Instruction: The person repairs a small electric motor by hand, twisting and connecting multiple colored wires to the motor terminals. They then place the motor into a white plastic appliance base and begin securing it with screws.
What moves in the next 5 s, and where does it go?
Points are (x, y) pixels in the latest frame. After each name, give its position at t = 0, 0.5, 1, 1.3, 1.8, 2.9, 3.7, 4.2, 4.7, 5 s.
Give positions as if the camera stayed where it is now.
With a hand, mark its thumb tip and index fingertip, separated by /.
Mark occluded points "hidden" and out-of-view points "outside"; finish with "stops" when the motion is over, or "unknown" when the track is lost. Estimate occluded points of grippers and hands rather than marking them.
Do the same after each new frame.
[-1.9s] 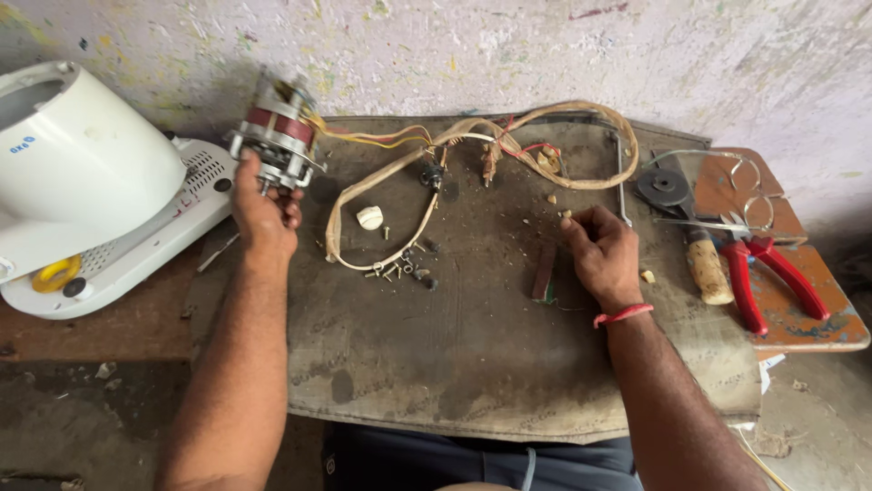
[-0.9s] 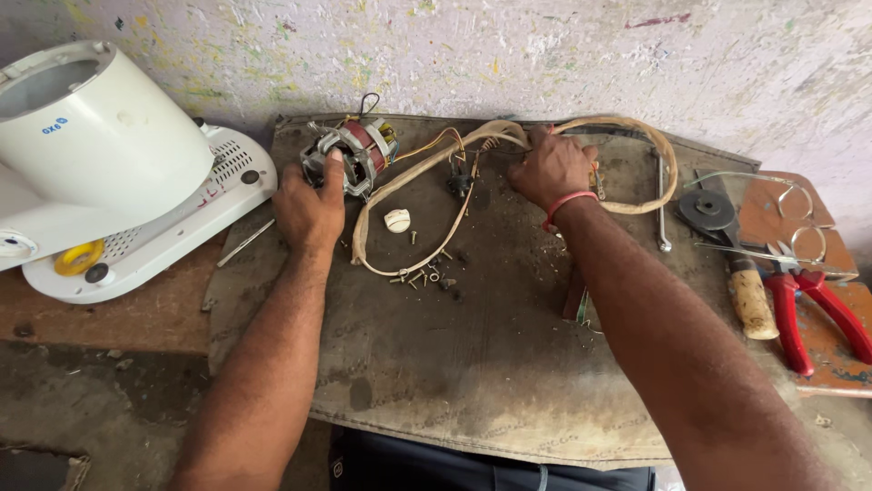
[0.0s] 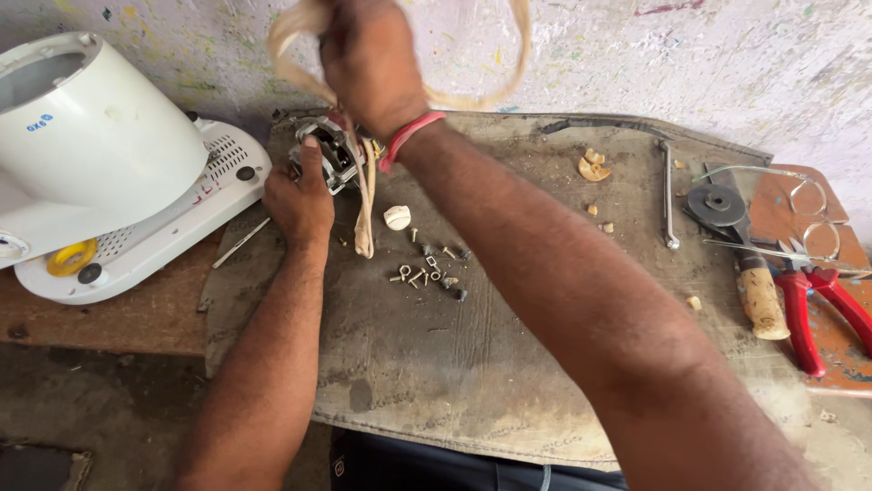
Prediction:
small electric motor: (331, 153) (362, 139) (351, 152) (352, 149) (345, 141) (343, 152) (357, 156) (351, 162) (342, 157) (343, 157)
beige power cord with plug: (347, 89) (271, 137) (283, 210) (293, 212) (272, 135) stops
white control knob: (396, 217) (396, 217) (396, 217) (396, 217) (396, 217) (396, 217) (371, 235) stops
left hand: (314, 140)/(305, 164) (320, 152)/(302, 159) (312, 143)/(298, 146) (319, 144)/(304, 146) (319, 143)/(308, 153) (318, 144)/(299, 153) (324, 147)/(307, 150) (325, 152)/(309, 151) (321, 148)/(304, 146) (323, 147)/(302, 146)
right hand: (331, 30)/(319, 7) (199, 183)/(139, 145) (421, 336)/(423, 318) (452, 270)/(448, 280) (302, 193)/(297, 182) (465, 178)/(489, 152) (358, 259)/(394, 210) (597, 249)/(593, 217) (561, 253)/(561, 239) (608, 190)/(615, 194)

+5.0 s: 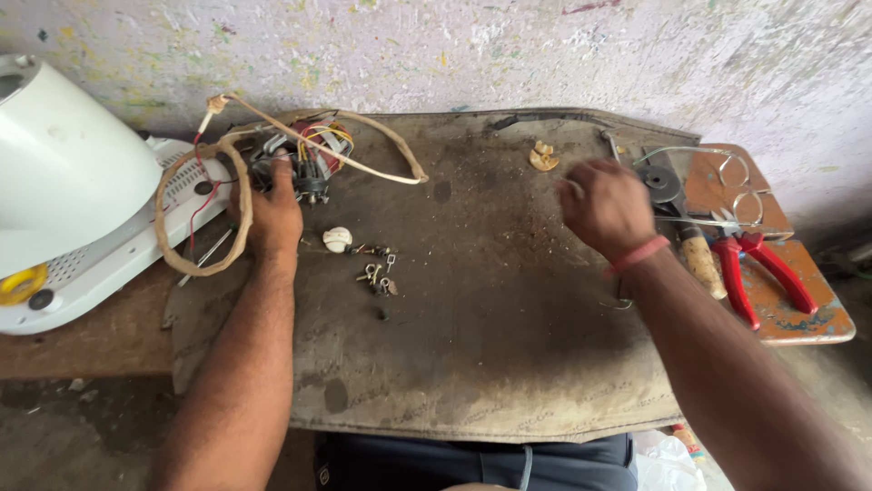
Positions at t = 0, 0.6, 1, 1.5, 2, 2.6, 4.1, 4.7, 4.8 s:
small electric motor: (302, 161) (298, 161) (332, 182) stops
white plastic appliance housing: (65, 166) (65, 166) (65, 166) (67, 169) (394, 133) (556, 260) (522, 226) (514, 229) (514, 229)
left hand: (283, 157)/(262, 157) (283, 159)/(261, 161) (291, 213)/(284, 230) (127, 141)/(97, 124) (405, 86)/(325, 15) (627, 81)/(595, 80) (472, 226)/(443, 154) (371, 260)/(378, 253) (374, 263)/(377, 256)
right hand: (559, 178)/(565, 181) (594, 181)/(603, 194) (519, 219)/(525, 212) (527, 213)/(532, 208) (549, 200)/(549, 198) (695, 174)/(666, 165) (611, 171)/(579, 155) (611, 166)/(571, 162) (610, 166)/(571, 161)

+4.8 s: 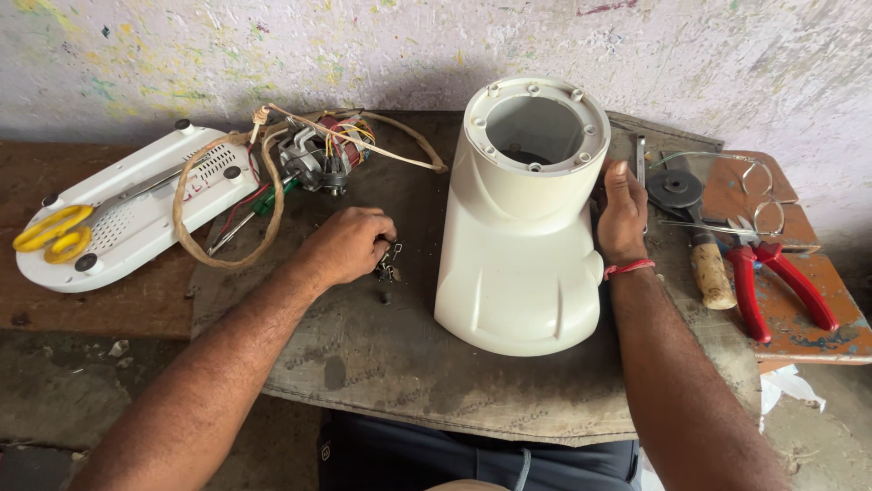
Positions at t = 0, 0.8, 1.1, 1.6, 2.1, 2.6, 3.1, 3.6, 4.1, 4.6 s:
small black rubber bushing: hidden (461, 133) (487, 114) (485, 122) stops
small black rubber bushing: hidden hidden hidden hidden hidden hidden hidden (391, 192) (542, 82) (543, 90)
left hand: (385, 244)/(389, 238) (454, 138)/(455, 130) (481, 105)/(493, 107) (492, 124)/(489, 117) (478, 118)/(476, 117) (462, 102)/(470, 92) (355, 242)/(363, 233) (390, 196)/(383, 185) (544, 75)/(533, 72) (547, 92)/(534, 85)

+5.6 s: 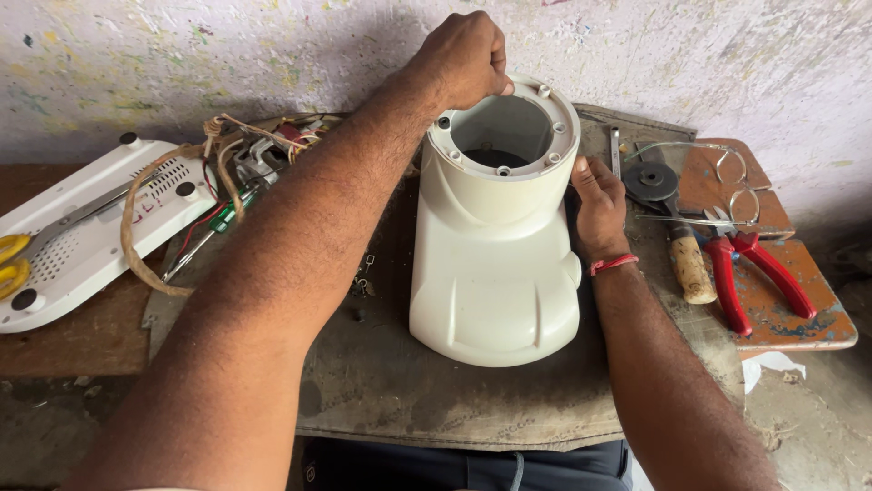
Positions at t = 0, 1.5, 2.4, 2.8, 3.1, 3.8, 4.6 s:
small black rubber bushing: hidden (401, 188) (520, 109) (514, 108) (513, 112) (505, 155) (504, 156)
left hand: (511, 86)/(493, 79) (396, 198)/(398, 183) (513, 114)/(513, 100) (505, 112)/(503, 104) (485, 106)/(494, 89) (443, 114)/(457, 67) (441, 115)/(458, 72)
right hand: (582, 159)/(560, 164) (586, 157)/(570, 158) (545, 119)/(551, 88) (518, 116)/(524, 103) (519, 130)/(528, 117) (520, 160)/(508, 150) (519, 160)/(511, 152)

